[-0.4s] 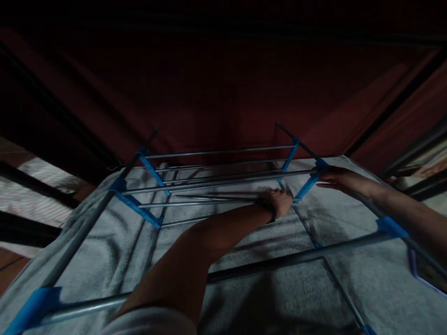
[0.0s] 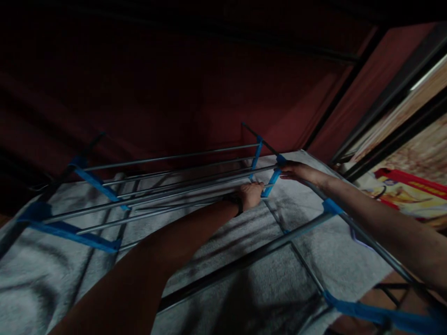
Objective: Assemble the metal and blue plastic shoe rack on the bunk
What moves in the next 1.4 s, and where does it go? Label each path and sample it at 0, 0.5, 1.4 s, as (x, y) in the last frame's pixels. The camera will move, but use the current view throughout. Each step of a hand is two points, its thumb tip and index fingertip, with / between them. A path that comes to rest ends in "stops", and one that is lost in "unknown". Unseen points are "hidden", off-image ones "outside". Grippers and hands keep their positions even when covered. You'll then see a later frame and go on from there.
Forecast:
left hand: (259, 194)/(264, 187) (265, 188)/(270, 185) (273, 182)/(272, 181)

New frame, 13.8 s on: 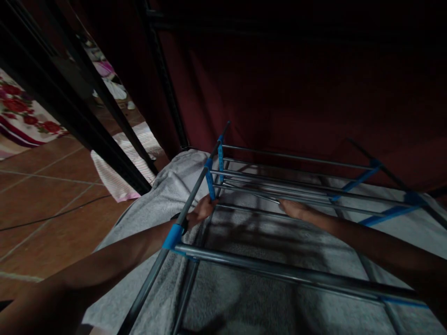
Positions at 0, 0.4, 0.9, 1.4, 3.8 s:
thin metal rod: (278, 201) (290, 206) (295, 211) stops
right hand: (281, 207)/(277, 205) (286, 212)/(282, 212) (293, 216)/(293, 220) (289, 214)/(290, 219) (289, 213)/(288, 218)

